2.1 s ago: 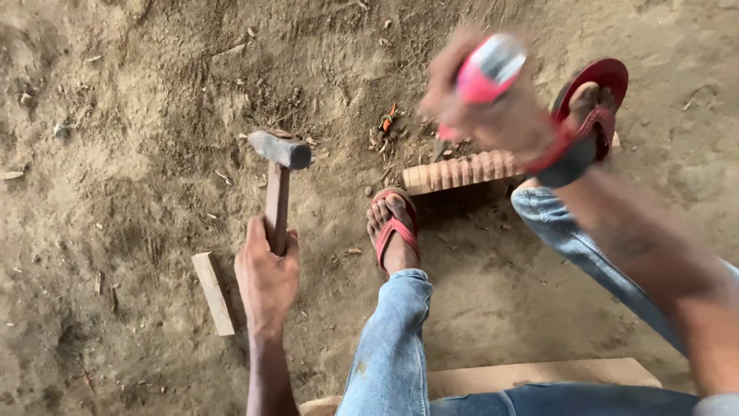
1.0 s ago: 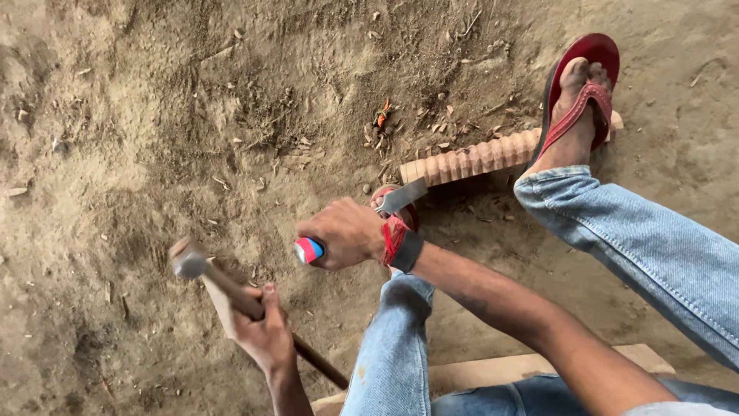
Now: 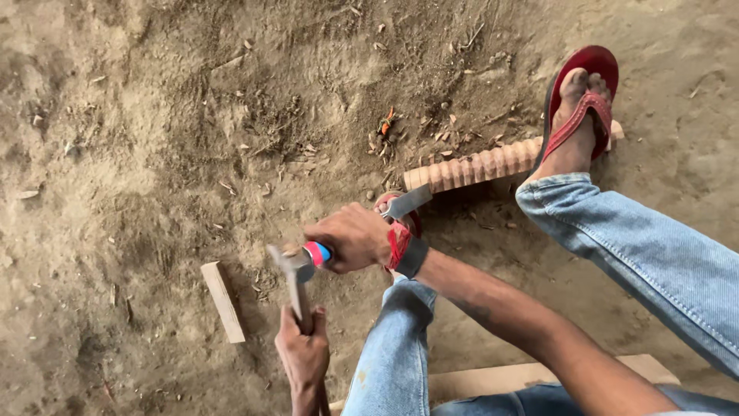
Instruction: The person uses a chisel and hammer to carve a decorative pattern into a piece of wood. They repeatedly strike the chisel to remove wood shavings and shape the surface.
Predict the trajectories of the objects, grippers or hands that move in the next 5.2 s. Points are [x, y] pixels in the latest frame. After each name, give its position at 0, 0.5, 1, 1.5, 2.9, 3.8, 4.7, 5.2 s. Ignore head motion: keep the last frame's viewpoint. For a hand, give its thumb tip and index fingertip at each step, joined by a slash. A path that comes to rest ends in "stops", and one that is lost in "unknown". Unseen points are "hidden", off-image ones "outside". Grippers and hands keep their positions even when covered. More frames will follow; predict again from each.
steel hammer with wooden handle: [299, 300] [260, 332] [239, 343] [283, 308] [331, 289] [322, 270] [373, 240] [591, 191]
chisel with red and blue handle: [364, 225] [373, 225] [387, 223] [382, 249] [403, 214] [511, 175] [516, 200] [557, 198]
left hand: [316, 310]/[307, 316] [294, 314]/[290, 327] [284, 317]/[273, 326] [311, 300]/[302, 309] [341, 301]/[330, 300] [341, 286]/[331, 286] [378, 269]/[366, 251] [588, 199]/[634, 152]
right hand: [321, 258]/[318, 247] [331, 262]/[333, 244] [352, 264]/[356, 248] [340, 297]/[347, 279] [369, 251]/[375, 232] [592, 143]/[566, 160] [562, 196]/[561, 192] [571, 180]/[564, 176]

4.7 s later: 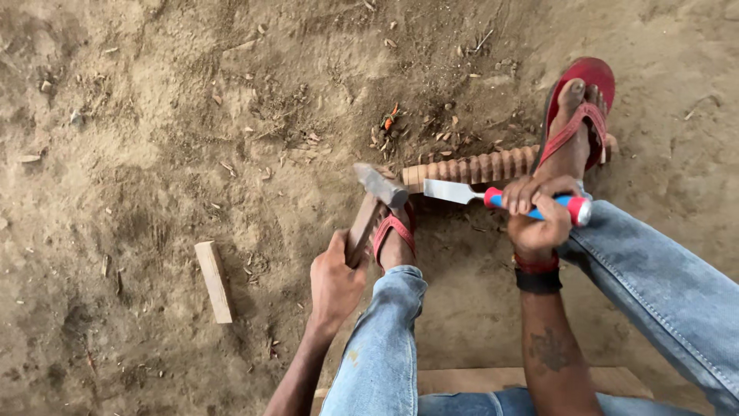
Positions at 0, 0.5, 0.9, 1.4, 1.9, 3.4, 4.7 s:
steel hammer with wooden handle: [363, 226] [564, 187] [564, 139] [583, 184] [543, 215] [407, 193] [342, 189]
chisel with red and blue handle: [502, 199] [542, 201] [509, 199] [469, 196] [439, 199] [468, 210] [491, 170]
left hand: [365, 254]/[355, 236] [561, 194]/[604, 153] [636, 164]/[665, 149] [655, 183]/[666, 168] [590, 218]/[593, 204] [441, 194]/[442, 176] [338, 210]/[330, 185]
right hand: [545, 198]/[544, 194] [557, 186]/[550, 181] [559, 185]/[552, 173] [553, 189]/[546, 167] [549, 187]/[543, 150] [474, 209]/[466, 213] [549, 138]/[543, 148]

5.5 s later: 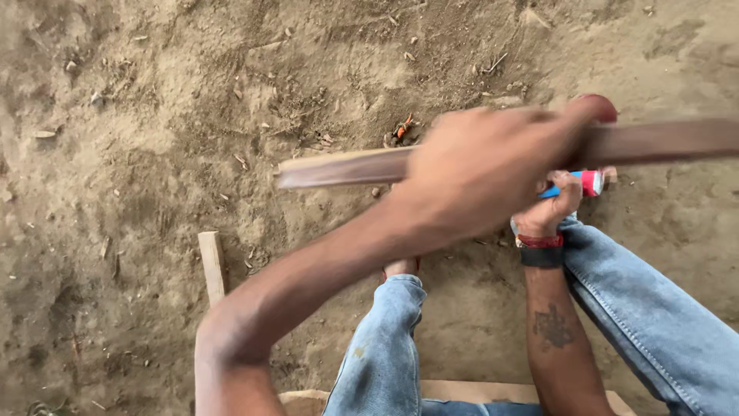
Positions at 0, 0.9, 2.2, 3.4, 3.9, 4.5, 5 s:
steel hammer with wooden handle: [543, 150] [543, 133] [456, 150] [434, 153] [429, 157] [533, 148] [548, 137]
chisel with red and blue handle: [543, 190] hidden [511, 182] [515, 184] [508, 164] [561, 179] [570, 171]
left hand: [544, 162]/[573, 124] [624, 146]/[641, 123] [448, 161]/[452, 132] [445, 164]/[434, 140] [435, 167]/[437, 140] [566, 176]/[585, 107] [566, 138]/[586, 103]
right hand: [562, 169]/[549, 166] [563, 166]/[549, 146] [568, 159]/[560, 171] [575, 161]/[563, 173] [582, 124]/[556, 135] [547, 157]/[540, 160] [559, 145]/[557, 138]

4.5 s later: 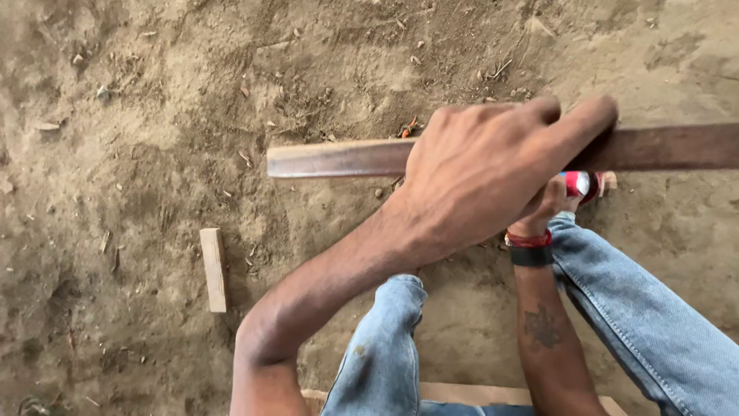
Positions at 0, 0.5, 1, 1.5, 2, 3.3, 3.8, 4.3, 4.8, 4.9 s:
steel hammer with wooden handle: [543, 153] [555, 143] [554, 153] [438, 147] [416, 129] [529, 89] [420, 120] [360, 156] [378, 172] [387, 173]
chisel with red and blue handle: [563, 185] [572, 177] [579, 182] [519, 184] [501, 177] hidden [445, 147] [498, 183] [488, 190] [485, 195]
left hand: [574, 180]/[594, 114] [574, 143]/[593, 111] [571, 148]/[575, 132] [540, 149]/[531, 136] [495, 135]/[504, 110] [521, 86]/[545, 24] [392, 139]/[394, 123] [350, 179]/[342, 164] [373, 187]/[369, 170] [386, 182]/[381, 166]
right hand: [550, 163]/[544, 167] [563, 152]/[561, 145] [544, 144]/[550, 119] [547, 142]/[545, 128] [527, 150]/[515, 131] [490, 136]/[488, 149] [466, 100]/[477, 100] [553, 156]/[541, 168] [536, 165]/[530, 173] [520, 181]/[521, 186]

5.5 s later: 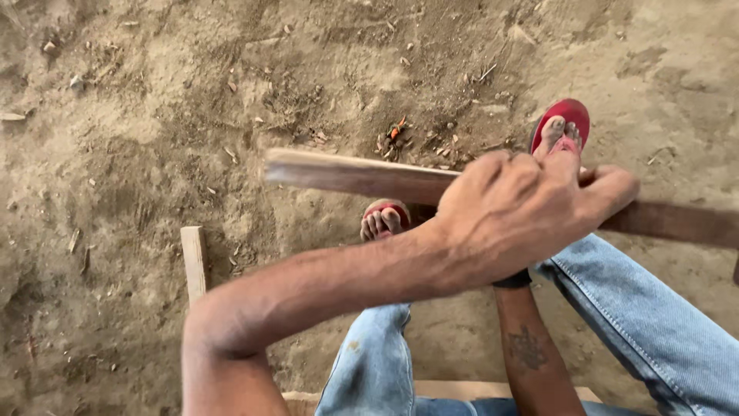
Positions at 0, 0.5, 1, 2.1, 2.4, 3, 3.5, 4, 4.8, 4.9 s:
steel hammer with wooden handle: [537, 202] [437, 148] [399, 148] [384, 164] [384, 165] [391, 165] [396, 159] [553, 125] [547, 128] [463, 117]
chisel with red and blue handle: [468, 184] [457, 180] [503, 183] [497, 183] [494, 180] [498, 178] [490, 161] [573, 172] [559, 169] [556, 169]
left hand: [546, 190]/[553, 177] [419, 159]/[414, 154] [379, 172]/[381, 142] [379, 187]/[373, 160] [381, 186]/[375, 156] [395, 185]/[387, 153] [389, 180]/[392, 146] [591, 138]/[601, 120] [560, 147]/[581, 117] [531, 153]/[551, 125]
right hand: [501, 198]/[497, 207] [491, 155]/[483, 169] [568, 161]/[543, 178] [554, 164]/[545, 174] [551, 154]/[541, 167] [555, 152]/[547, 166] [540, 119]/[534, 136] [559, 145]/[552, 143] [528, 144]/[524, 148] [526, 143]/[522, 149]

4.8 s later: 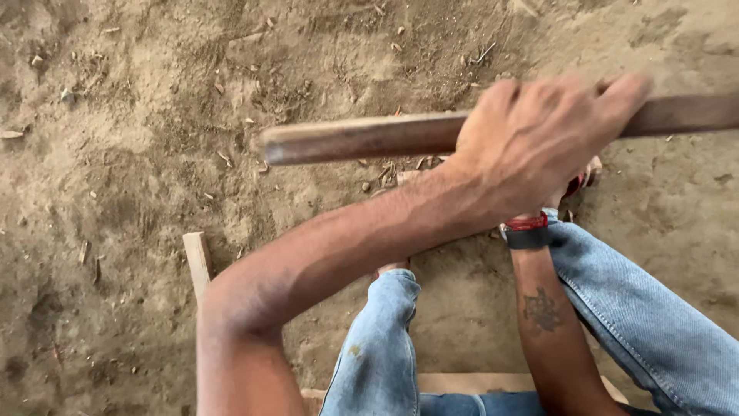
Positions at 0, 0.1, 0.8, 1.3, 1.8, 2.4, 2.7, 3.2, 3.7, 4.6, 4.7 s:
steel hammer with wooden handle: [543, 125] [452, 116] [516, 115] [381, 149] [372, 138] [418, 129] [424, 145] [414, 149] [545, 135] [555, 166] [460, 156]
chisel with red and blue handle: [562, 162] [559, 162] [543, 150] [472, 164] [466, 163] [518, 123] [493, 171] [494, 177] [569, 171] [447, 190] [496, 183]
left hand: [558, 146]/[581, 111] [527, 152]/[548, 120] [512, 123]/[539, 73] [433, 142]/[439, 114] [439, 126]/[447, 102] [375, 151]/[379, 128] [391, 163]/[397, 137] [389, 164]/[399, 136] [558, 142]/[567, 112] [598, 154]/[605, 144] [552, 171]/[555, 161]
right hand: [527, 136]/[524, 141] [525, 136]/[521, 141] [496, 132]/[494, 142] [500, 121]/[495, 137] [493, 119]/[487, 128] [609, 89]/[573, 98] [552, 136]/[540, 153] [555, 148]/[542, 162] [563, 159]/[548, 144] [548, 159]/[528, 137] [550, 158]/[531, 136]

